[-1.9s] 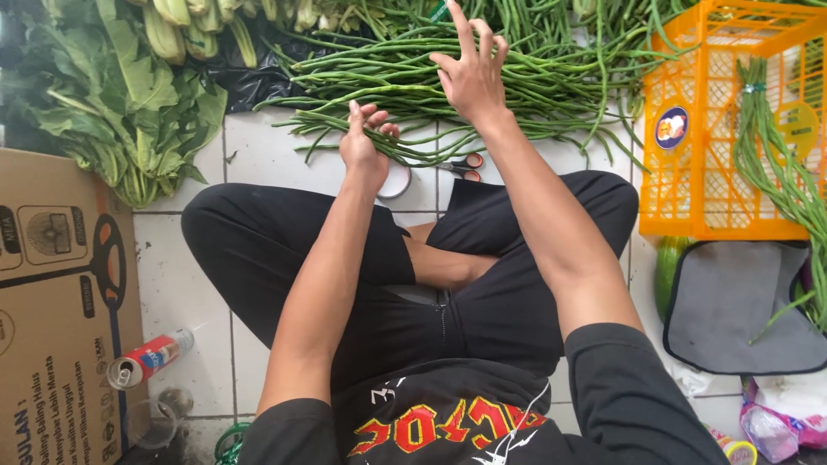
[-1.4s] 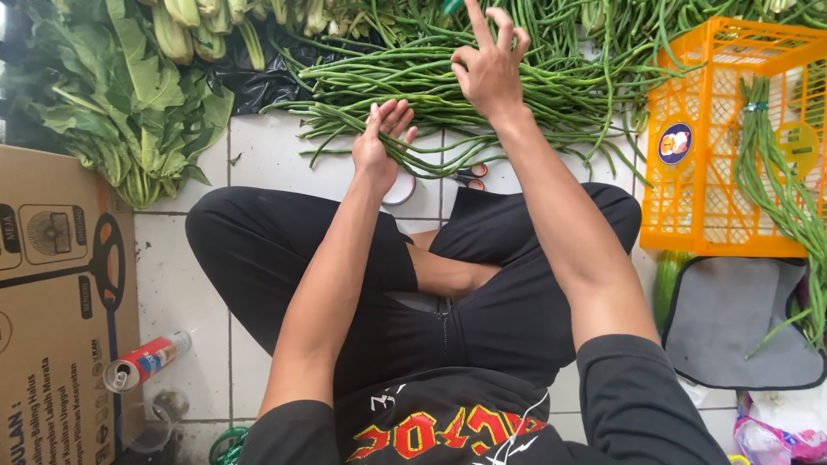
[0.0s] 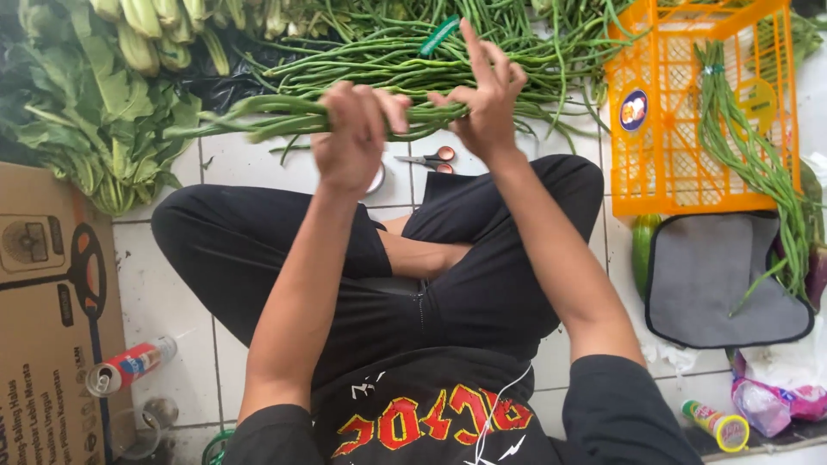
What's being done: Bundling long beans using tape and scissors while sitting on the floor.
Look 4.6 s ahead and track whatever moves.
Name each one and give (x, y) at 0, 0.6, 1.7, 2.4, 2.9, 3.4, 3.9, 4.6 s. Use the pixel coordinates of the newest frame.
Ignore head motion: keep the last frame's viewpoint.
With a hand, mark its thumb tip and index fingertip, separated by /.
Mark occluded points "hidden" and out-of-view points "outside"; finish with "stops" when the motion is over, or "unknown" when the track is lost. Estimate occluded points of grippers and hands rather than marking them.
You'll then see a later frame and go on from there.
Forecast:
bunch of long beans: (388, 119) (452, 104) (383, 167) (396, 161) (402, 160) (390, 166) (385, 165) (379, 167)
strip of green tape: (439, 36) (585, 16) (393, 115) (399, 117) (410, 113) (403, 120) (399, 122) (394, 117)
left hand: (330, 100)/(359, 132) (300, 87)/(334, 117) (395, 155)/(397, 162) (384, 152)/(386, 139) (390, 155)/(389, 140) (350, 136)/(359, 134) (345, 136)/(358, 140) (340, 141)/(368, 140)
right hand: (429, 94)/(438, 104) (588, 76)/(583, 67) (382, 179)/(383, 165) (395, 168)/(391, 155) (398, 160)/(397, 148) (394, 164)/(393, 154) (392, 168)/(390, 160) (386, 166)/(386, 160)

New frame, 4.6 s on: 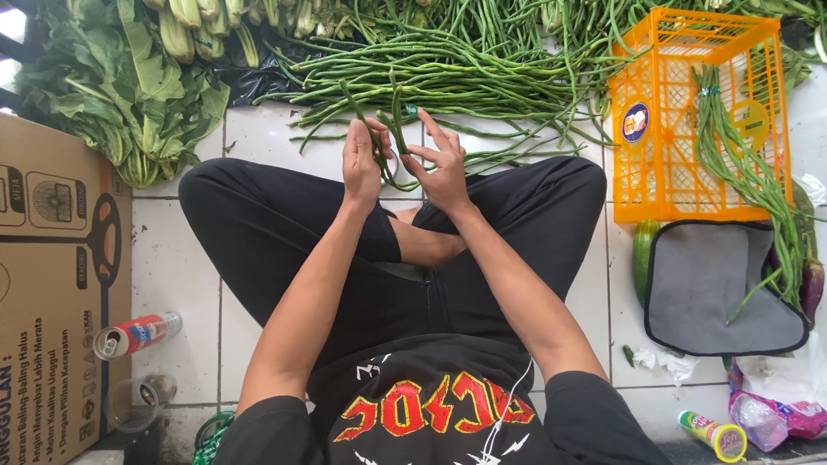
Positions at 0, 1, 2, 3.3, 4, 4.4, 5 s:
bunch of long beans: (393, 155) (388, 154) (389, 158) (380, 160) (384, 159) (383, 157) (414, 141)
strip of green tape: (410, 110) (406, 115) (406, 114) (389, 123) (390, 114) (394, 112) (428, 91)
left hand: (359, 126)/(384, 128) (352, 116)/(347, 86) (358, 119)/(346, 91) (374, 119)/(376, 126) (375, 125)/(374, 135) (374, 121)/(376, 142) (341, 103)/(364, 152)
right hand: (399, 156)/(400, 150) (397, 161)/(401, 156) (396, 163)/(400, 157) (382, 165)/(391, 163) (381, 161)/(390, 161) (379, 161)/(391, 155) (423, 127)/(427, 140)

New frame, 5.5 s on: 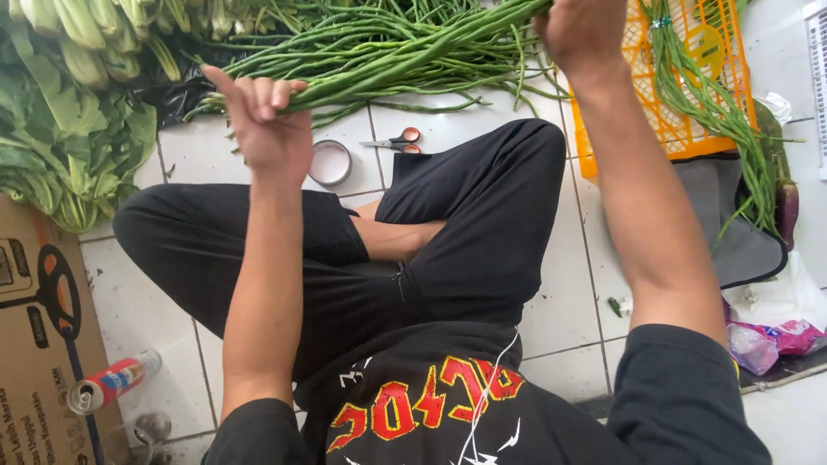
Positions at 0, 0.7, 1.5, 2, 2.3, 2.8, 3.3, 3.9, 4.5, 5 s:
bunch of long beans: (401, 62) (354, 157) (356, 166) (402, 131) (395, 122) (395, 110) (389, 120) (366, 144) (358, 164) (354, 160)
strip of green tape: (364, 84) (354, 86) (342, 120) (374, 76) (367, 74) (363, 75) (362, 68) (352, 94) (343, 116) (349, 123)
left hand: (206, 83)/(253, 124) (345, 130)/(345, 122) (314, 120)/(331, 165) (94, 138)/(82, 115) (224, 158)/(217, 144) (234, 177)/(232, 162) (158, 139)/(163, 144) (399, 144)/(394, 121) (351, 133)/(383, 143) (295, 117)/(323, 159)
right hand: outside/(523, 21) (351, 173)/(344, 132) (352, 165)/(359, 162) (378, 123)/(384, 88) (376, 118)/(379, 102) (378, 114)/(383, 73) (369, 114)/(375, 75) (358, 155)/(358, 114) (355, 167)/(365, 166) (360, 164)/(366, 162)

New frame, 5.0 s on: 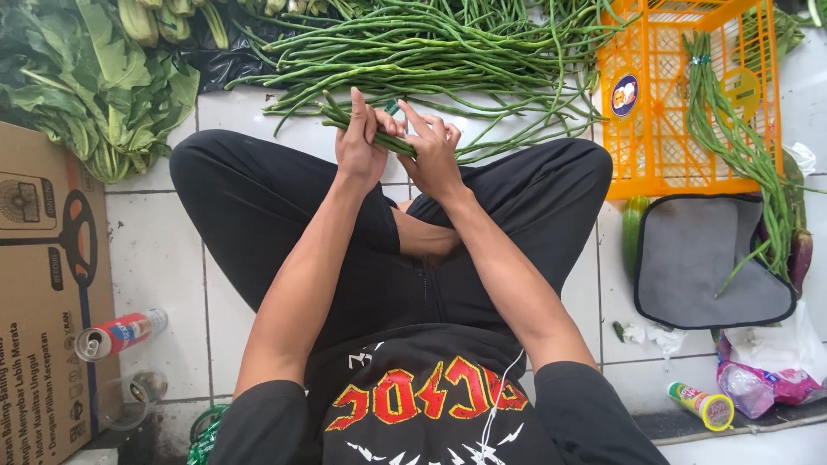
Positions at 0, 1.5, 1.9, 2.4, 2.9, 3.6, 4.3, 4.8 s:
bunch of long beans: (394, 145) (398, 148) (398, 152) (386, 143) (378, 138) (387, 142) stops
strip of green tape: (392, 107) hidden (421, 102) (378, 116) (379, 115) (381, 120) (384, 133) (378, 132)
left hand: (347, 92)/(367, 138) (322, 93)/(356, 134) (326, 95)/(357, 127) (328, 98)/(367, 117) (335, 97)/(376, 105) (348, 99)/(394, 98) (380, 104)/(389, 126) (367, 98)/(389, 122)
right hand: (396, 150)/(403, 149) (397, 158)/(405, 164) (420, 130)/(437, 89) (381, 130)/(425, 69) (374, 136)/(420, 72) (375, 150)/(410, 79) (375, 153)/(414, 87) (379, 150)/(390, 161)

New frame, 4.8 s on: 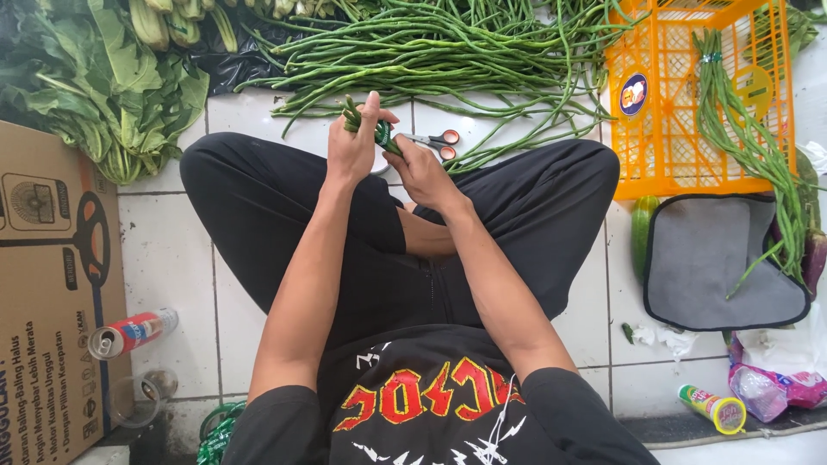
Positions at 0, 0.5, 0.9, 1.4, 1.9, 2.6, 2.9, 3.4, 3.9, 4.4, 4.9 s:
bunch of long beans: (390, 145) (411, 128) (415, 129) (415, 127) (414, 126) (405, 128) (399, 126) (391, 131) (418, 124) (391, 144) (419, 130)
strip of green tape: (382, 133) (409, 127) (413, 122) (411, 122) (411, 122) hidden hidden hidden (415, 117) (416, 121) (416, 124)
left hand: (371, 99)/(394, 123) (408, 133)/(397, 128) (409, 129)/(399, 127) (408, 128)/(399, 131) (405, 126)/(399, 129) (408, 127)/(396, 131) (405, 123)/(392, 132) (413, 129)/(399, 133) (408, 119)/(395, 110) (409, 124)/(413, 123) (409, 128)/(414, 116)
right hand: (384, 151)/(395, 162) (404, 137)/(405, 156) (410, 132)/(408, 153) (408, 130)/(409, 157) (404, 129)/(408, 154) (402, 137)/(407, 147) (401, 142)/(405, 144) (398, 148)/(399, 144) (408, 130)/(412, 147) (389, 149)/(383, 155) (416, 133)/(411, 154)

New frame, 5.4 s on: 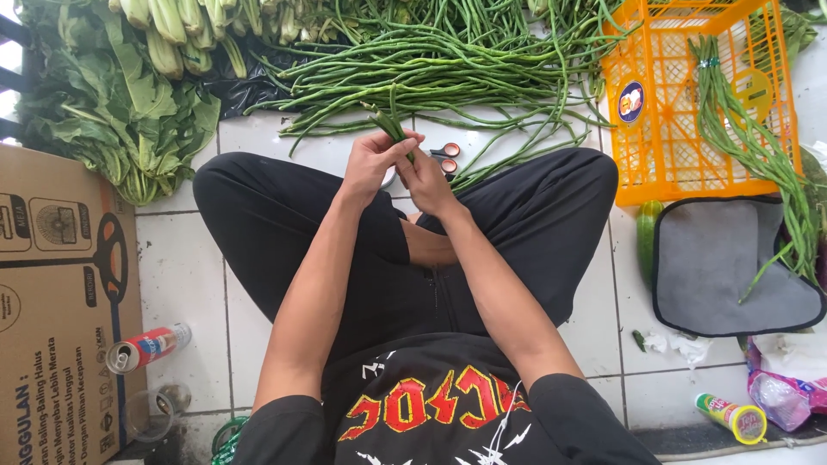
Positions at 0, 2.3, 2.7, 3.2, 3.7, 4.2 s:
bunch of long beans: (406, 147) hidden (790, 139) (770, 150) (759, 136) (752, 124)
left hand: (410, 142)/(413, 133) (391, 120)/(402, 125) (415, 146)/(418, 146) (416, 162)/(416, 150) stops
right hand: (398, 152)/(398, 170) outside (766, 90)/(780, 78) (721, 98)/(735, 93) (695, 78)/(701, 59) (691, 77)/(703, 54)

